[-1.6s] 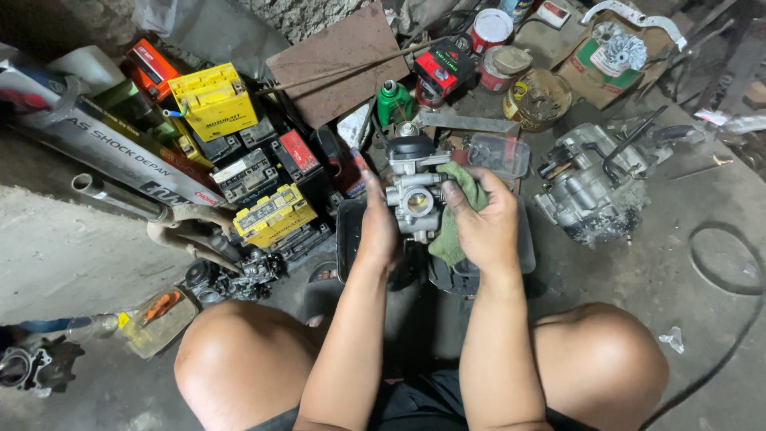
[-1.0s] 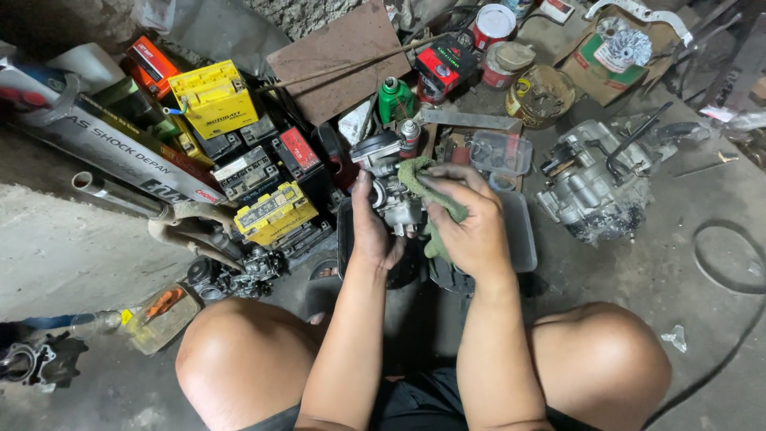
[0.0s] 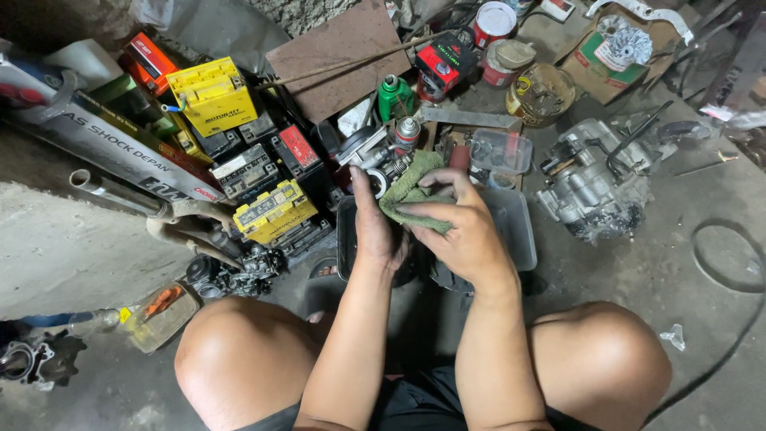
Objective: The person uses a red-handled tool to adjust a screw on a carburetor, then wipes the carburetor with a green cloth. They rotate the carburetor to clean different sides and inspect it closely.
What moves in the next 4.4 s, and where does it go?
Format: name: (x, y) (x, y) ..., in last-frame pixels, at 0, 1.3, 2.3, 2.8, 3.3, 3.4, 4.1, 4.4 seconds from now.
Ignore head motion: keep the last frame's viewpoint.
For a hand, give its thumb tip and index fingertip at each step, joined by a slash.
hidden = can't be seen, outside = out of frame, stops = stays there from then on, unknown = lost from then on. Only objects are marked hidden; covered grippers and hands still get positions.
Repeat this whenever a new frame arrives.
silver carburetor with black cap: (376, 170) (391, 191) (403, 200) (409, 204) (407, 200) (408, 202) (423, 215) (423, 215)
green cloth: (415, 195) (450, 213) (446, 209) (461, 202) (451, 213) (458, 219) (478, 205) (477, 202)
left hand: (355, 147)/(393, 146) (336, 163)/(403, 154) (360, 164)/(409, 170) (363, 169)/(428, 173) (364, 162)/(422, 169) (364, 175)/(422, 174) (387, 178)/(424, 192) (386, 181)/(422, 193)
right hand: (410, 218)/(402, 206) (435, 198)/(436, 176) (449, 216)/(428, 202) (453, 195)/(449, 181) (453, 198)/(438, 191) (476, 186)/(463, 179) (477, 189)/(485, 176) (466, 187)/(475, 174)

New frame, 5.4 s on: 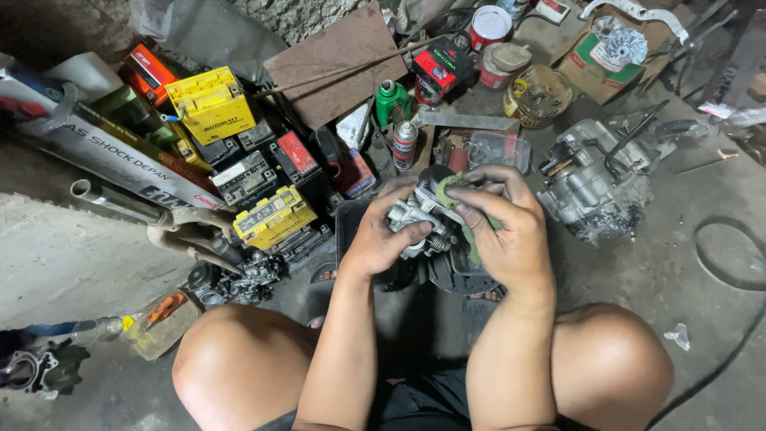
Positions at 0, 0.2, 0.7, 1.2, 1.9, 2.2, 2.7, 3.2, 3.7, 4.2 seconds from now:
silver carburetor with black cap: (424, 215) (422, 214) (427, 206) (422, 204) (435, 224) (443, 227) (432, 227) (437, 218) (420, 192) (407, 188)
green cloth: (464, 206) (462, 197) (476, 205) (462, 187) (482, 231) (482, 252) (475, 233) (479, 250) (476, 239) (457, 249)
left hand: (432, 225)/(428, 189) (436, 233)/(427, 190) (448, 228)/(432, 186) (444, 223)/(427, 178) (446, 264)/(441, 197) (449, 267)/(446, 201) (442, 270)/(439, 203) (449, 258)/(443, 187) (418, 209)/(407, 168) (370, 177)/(396, 161)
right hand: (459, 200)/(447, 190) (454, 203)/(443, 194) (471, 199)/(465, 195) (458, 197)/(449, 188) (471, 196)/(461, 191) (487, 187)/(469, 184) (462, 207)/(448, 207) (479, 187)/(462, 184) (484, 183)/(471, 173) (434, 199)/(436, 176)

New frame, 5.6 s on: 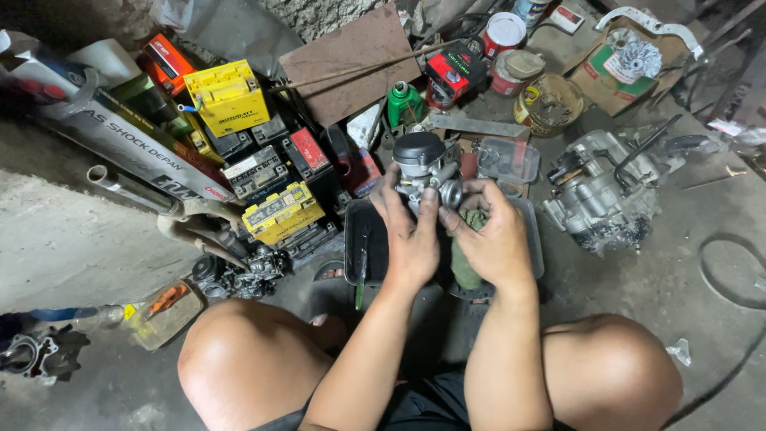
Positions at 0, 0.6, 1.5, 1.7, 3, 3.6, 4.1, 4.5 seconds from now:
silver carburetor with black cap: (424, 174) (460, 180) (434, 197) (428, 189) (414, 182) (421, 186) (402, 182) (376, 177)
green cloth: (467, 254) (469, 247) (463, 259) (466, 255) (458, 220) (460, 227) (475, 221) (468, 226)
left hand: (431, 196)/(395, 165) (415, 193)/(418, 188) (436, 194)/(438, 175) (424, 186)/(427, 168) (437, 201)/(408, 175) (446, 205)/(405, 177) (413, 186)/(390, 170) (373, 178)/(360, 169)
right hand: (442, 210)/(462, 190) (501, 188)/(489, 187) (475, 195)/(461, 192) (489, 187)/(483, 182) (454, 200)/(466, 189) (463, 201)/(462, 188) (499, 193)/(496, 188) (490, 191)/(491, 182)

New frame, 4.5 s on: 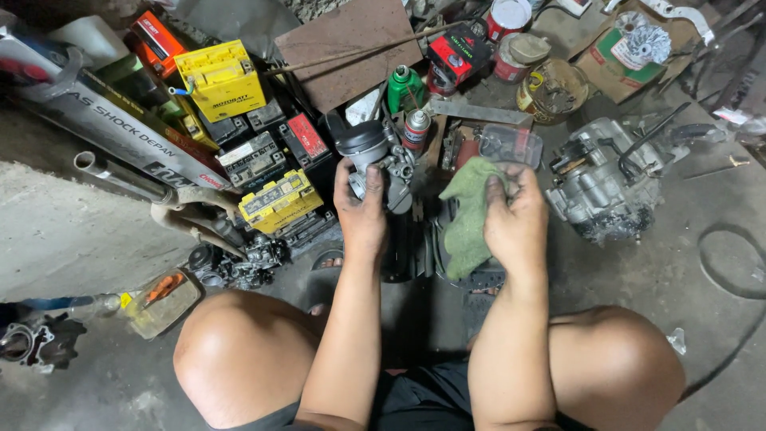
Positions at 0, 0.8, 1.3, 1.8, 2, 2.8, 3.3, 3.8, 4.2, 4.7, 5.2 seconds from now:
silver carburetor with black cap: (376, 165) (380, 166) (396, 176) (435, 183) (456, 190) (468, 204) (457, 202) (442, 189) stops
green cloth: (470, 215) (425, 262) (435, 259) stops
left hand: (373, 165)/(360, 156) (373, 170)/(367, 158) (385, 172)/(382, 147) (452, 206)/(416, 152) (473, 220)/(436, 155) (410, 201)/(444, 159) (430, 186)/(436, 172) (411, 180)/(415, 162) (402, 178)/(412, 160) stops
right hand: (494, 180)/(495, 171) (420, 223)/(433, 197) (422, 223)/(422, 226) (470, 201)/(483, 137) (468, 190)/(481, 148) (510, 191)/(505, 155) (457, 226)/(488, 138) (450, 208)/(467, 152) stops

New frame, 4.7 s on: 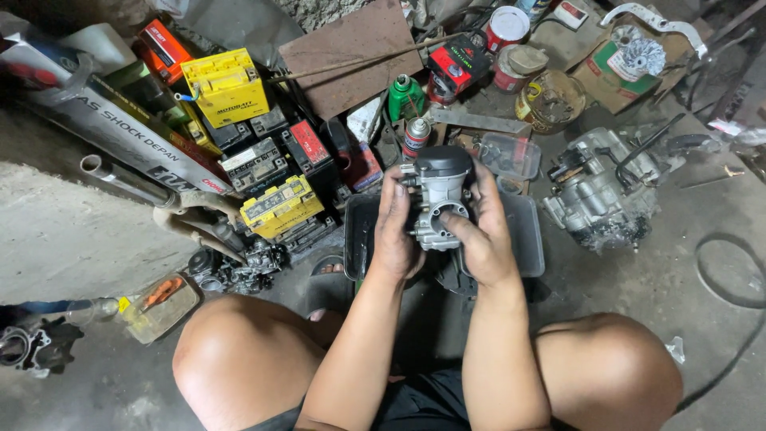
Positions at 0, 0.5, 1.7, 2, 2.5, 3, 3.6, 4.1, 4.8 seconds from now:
right hand: (448, 220)/(464, 155) (448, 214)/(462, 155) (442, 219)/(451, 160) (438, 203)/(449, 166) (442, 215)/(442, 179) (434, 214)/(441, 176) (436, 205)/(447, 168) (441, 214)/(440, 179) (436, 205)/(439, 180)

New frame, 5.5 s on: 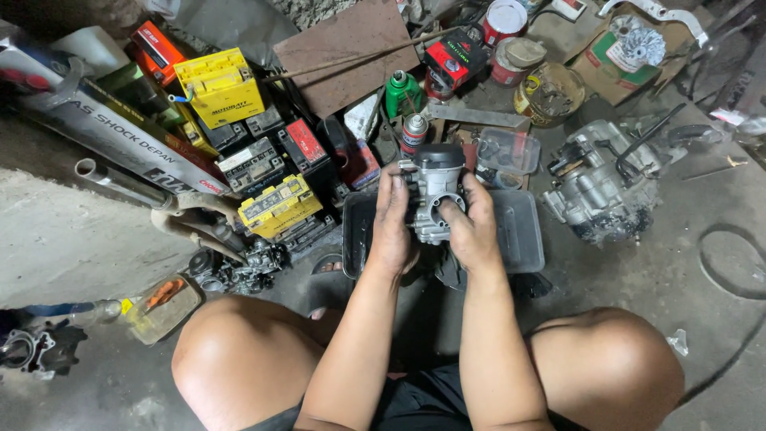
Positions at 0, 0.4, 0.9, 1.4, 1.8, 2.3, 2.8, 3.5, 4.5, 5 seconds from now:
silver carburetor with black cap: (436, 193) (436, 192) (430, 188) (455, 190) (462, 205) (446, 208) (428, 195) (423, 191) stops
left hand: (403, 177)/(416, 163) (404, 176)/(417, 162) (379, 177)/(398, 164) (410, 185)/(435, 166) (410, 179)/(420, 163) (408, 173)/(440, 161) (394, 171)/(411, 163) (385, 183)/(391, 149) (385, 182)/(393, 153) (380, 178)/(390, 149)
right hand: (438, 206)/(436, 180) (441, 204)/(439, 182) (480, 177)/(468, 143) (473, 176)/(466, 164) (485, 176)/(475, 172) (471, 187)/(458, 186) (494, 175)/(475, 175) (443, 205)/(453, 183) (445, 220)/(455, 199) (441, 217)/(454, 187)

